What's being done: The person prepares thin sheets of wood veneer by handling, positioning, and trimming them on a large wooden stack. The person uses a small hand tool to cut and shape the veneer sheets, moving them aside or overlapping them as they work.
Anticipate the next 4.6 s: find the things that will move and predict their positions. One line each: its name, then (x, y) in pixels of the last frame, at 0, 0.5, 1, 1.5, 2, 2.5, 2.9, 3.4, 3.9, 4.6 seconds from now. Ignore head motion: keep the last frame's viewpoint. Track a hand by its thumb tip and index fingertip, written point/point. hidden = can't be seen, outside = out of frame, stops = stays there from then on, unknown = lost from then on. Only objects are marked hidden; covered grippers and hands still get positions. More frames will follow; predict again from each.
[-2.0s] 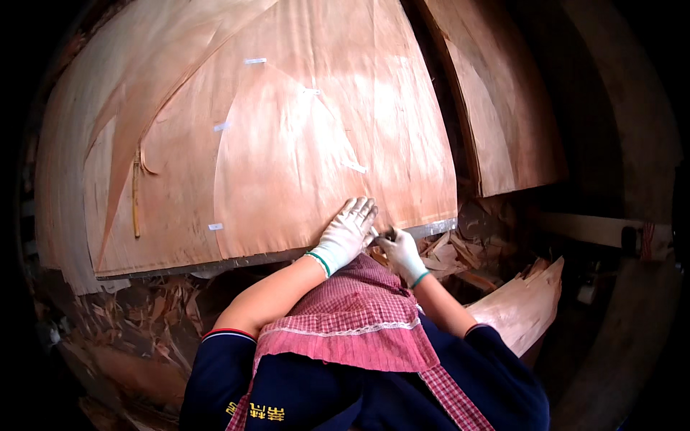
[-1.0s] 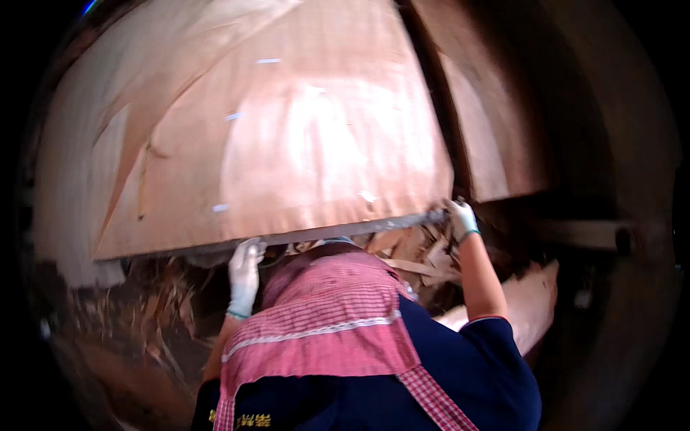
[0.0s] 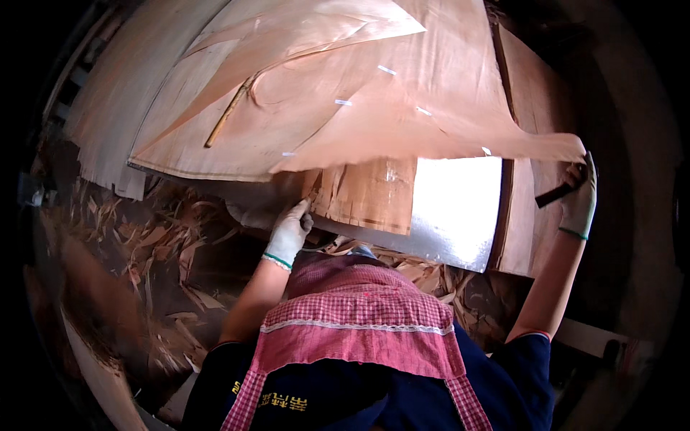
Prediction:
black-handled veneer knife: (561, 192) (565, 174) (560, 173) (556, 188) (554, 186) (549, 232) (548, 174) hidden hidden hidden
large taped veneer sheet: (350, 70) (358, 72) (361, 72) (374, 48) (382, 51) (347, 43) (301, 2) stops
wide brown veneer offcut: (364, 194) (336, 204) hidden hidden hidden hidden hidden hidden hidden hidden
small brown veneer scrap: hidden hidden hidden (435, 161) (293, 254) hidden hidden hidden hidden hidden
left hand: (305, 200)/(304, 203) (263, 246)/(269, 240) (278, 209)/(275, 193) (426, 164)/(424, 163) (276, 262)/(276, 255) (333, 248)/(331, 238) (283, 274)/(281, 265) (241, 309)/(238, 304) (166, 319)/(166, 316) (117, 230)/(122, 232)
right hand: (589, 156)/(583, 158) (599, 142)/(593, 146) (597, 142)/(591, 147) (592, 155)/(586, 160) (589, 155)/(585, 162) (585, 204)/(580, 202) (631, 178)/(567, 111) unknown

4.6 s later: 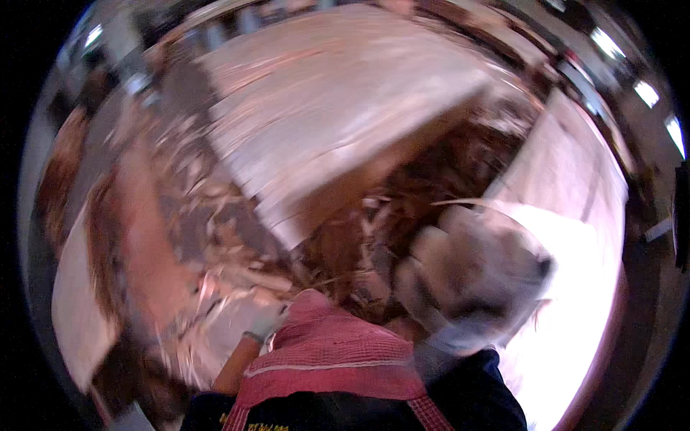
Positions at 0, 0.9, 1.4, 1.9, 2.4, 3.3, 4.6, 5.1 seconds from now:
black-handled veneer knife: hidden (489, 241) (512, 224) (525, 215) (452, 279) (456, 268) (401, 325) (492, 230)
thin pointed veneer sheet: (550, 259) (550, 259) (553, 245) (545, 249) (528, 237) (518, 208) (495, 240) (513, 225)
left hand: (288, 312)/(287, 312) (443, 183)/(443, 179) (485, 207)/(484, 218) (561, 220)/(556, 227) (547, 195)/(544, 199) (528, 160)/(524, 164) (511, 179)/(508, 178) (518, 192)/(525, 197)
right hand: (541, 267)/(512, 296) (503, 227)/(498, 230) (519, 218)/(516, 220) (518, 205)/(518, 212) (447, 268)/(446, 272) (454, 259)/(451, 262) (398, 316)/(397, 319) (492, 223)/(489, 231)

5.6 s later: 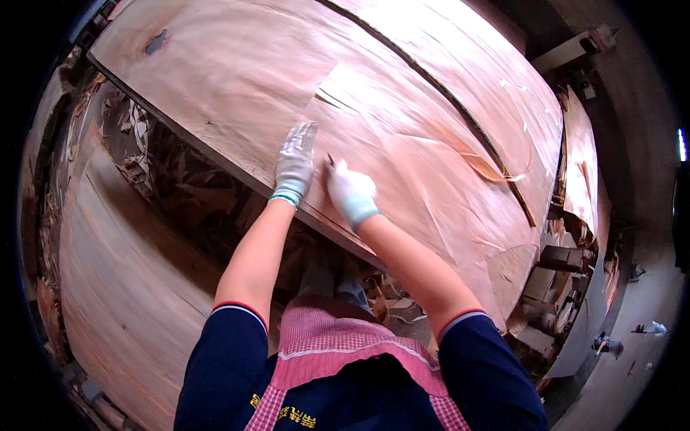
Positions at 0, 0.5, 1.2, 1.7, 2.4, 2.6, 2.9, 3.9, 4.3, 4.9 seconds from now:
black-handled veneer knife: (332, 165) (374, 262) (346, 153) (442, 340) (483, 167) (484, 168) (505, 141) hidden hidden outside
thin pointed veneer sheet: (399, 172) (399, 172) (399, 172) (399, 172) (396, 191) (405, 186) (445, 170) (543, 95) hidden hidden
left hand: (310, 146)/(314, 124) (321, 147)/(314, 127) (316, 157)/(306, 122) (310, 153)/(305, 123) (328, 165)/(320, 152) (331, 163)/(321, 146) (329, 164)/(317, 146) (340, 158)/(331, 145) (142, 299)/(239, 244) unknown
right hand: (337, 176)/(343, 173) (373, 274)/(382, 272) (358, 156)/(361, 154) (439, 343)/(444, 342) (476, 178)/(481, 165) (476, 181)/(480, 174) (502, 146)/(507, 143) unknown

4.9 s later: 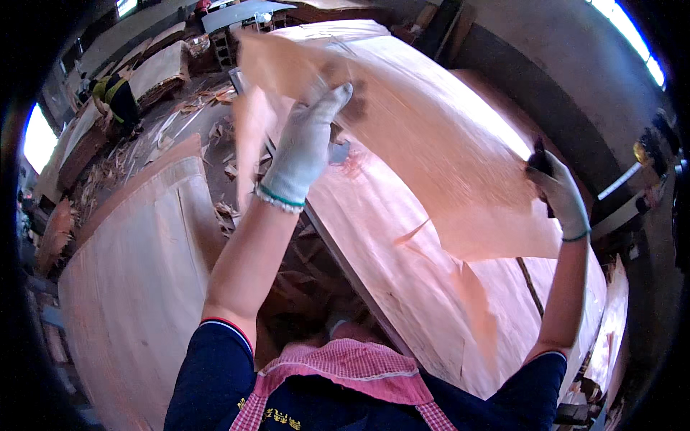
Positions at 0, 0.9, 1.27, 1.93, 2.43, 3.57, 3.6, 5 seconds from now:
black-handled veneer knife: (541, 167) (391, 169) (383, 149) (311, 141) (392, 193) (402, 158) (402, 163) hidden
thin pointed veneer sheet: (437, 156) (333, 153) (329, 142) (324, 133) (324, 133) (336, 154) (340, 158) (286, 217)
left hand: (340, 96)/(350, 91) (319, 150)/(315, 159) (332, 152)/(334, 145) (307, 134)/(308, 122) (310, 134)/(309, 123) (311, 135)/(309, 123) (311, 136)/(310, 125) (285, 205)/(293, 203)
right hand: (527, 168)/(530, 165) (387, 173)/(391, 174) (379, 154)/(384, 151) (311, 146)/(316, 147) (392, 192)/(397, 195) (397, 162)/(404, 155) (397, 166)/(402, 161) (309, 352)/(306, 352)

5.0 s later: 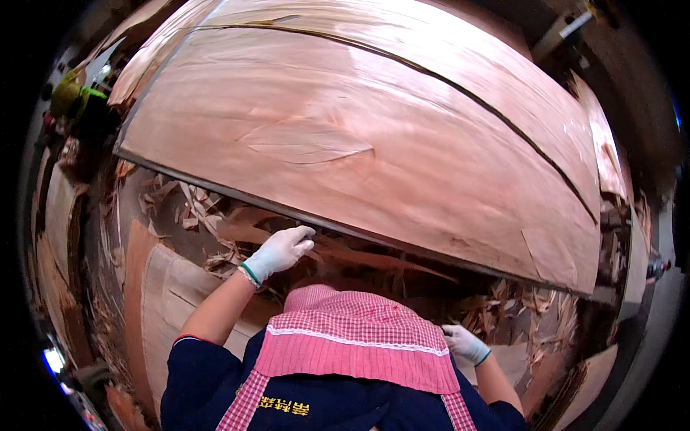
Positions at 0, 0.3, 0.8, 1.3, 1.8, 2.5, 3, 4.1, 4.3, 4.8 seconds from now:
black-handled veneer knife: hidden (450, 318) (432, 341) (507, 302) (459, 240) (265, 186) (272, 178) (386, 147) (393, 162) (378, 182)
white paper tape strip: hidden hidden (423, 344) (492, 317) (446, 236) (241, 169) (251, 156) (367, 144) (375, 160) (350, 155)
left hand: (313, 244)/(314, 233) (344, 255)/(346, 243) (340, 269)/(342, 258) (349, 271)/(351, 260) (433, 248)/(436, 231) (236, 154)/(235, 149) (251, 146)/(245, 127) (347, 148)/(361, 138) (364, 163)/(379, 151) (336, 147)/(344, 142)
right hand: (435, 336)/(430, 337) (444, 327)/(442, 328) (426, 352)/(422, 347) (493, 314)/(491, 313) (451, 242)/(455, 231) (259, 192)/(263, 195) (264, 182)/(268, 186) (377, 149)/(387, 159) (377, 162)/(380, 171) (368, 187)/(377, 198)

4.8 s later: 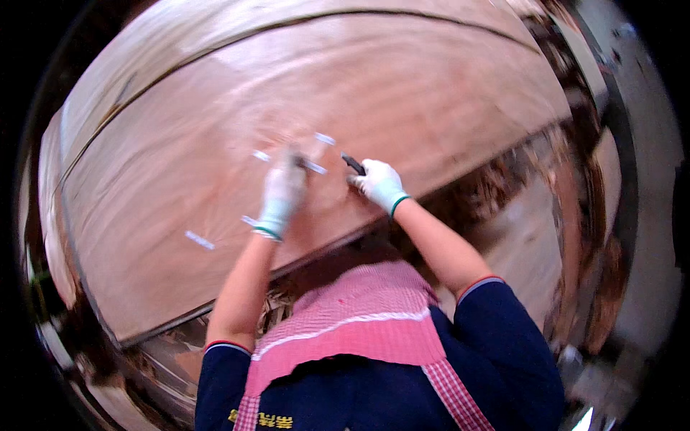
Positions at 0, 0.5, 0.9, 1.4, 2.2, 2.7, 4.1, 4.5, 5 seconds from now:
black-handled veneer knife: (355, 165) (466, 271) (516, 257) (586, 176) (519, 162) (500, 130) (545, 107) (546, 106) (565, 126)
white paper tape strip: hidden (466, 272) (517, 259) (589, 167) (520, 150) (499, 117) hidden (551, 106) (553, 106)
left hand: (292, 170)/(293, 158) (239, 244)/(233, 226) (395, 207)/(393, 191) (478, 173)/(475, 165) (504, 136)/(504, 136) (487, 100)/(487, 92) (523, 97)/(523, 90) (545, 109)/(550, 101) (540, 106)/(540, 96)
right hand: (352, 177)/(365, 179) (463, 277)/(458, 273) (516, 268)/(512, 268) (583, 174)/(578, 168) (519, 163)/(516, 165) (494, 131)/(493, 134) (539, 104)/(538, 105) (545, 108)/(547, 111) (560, 121)/(558, 124)

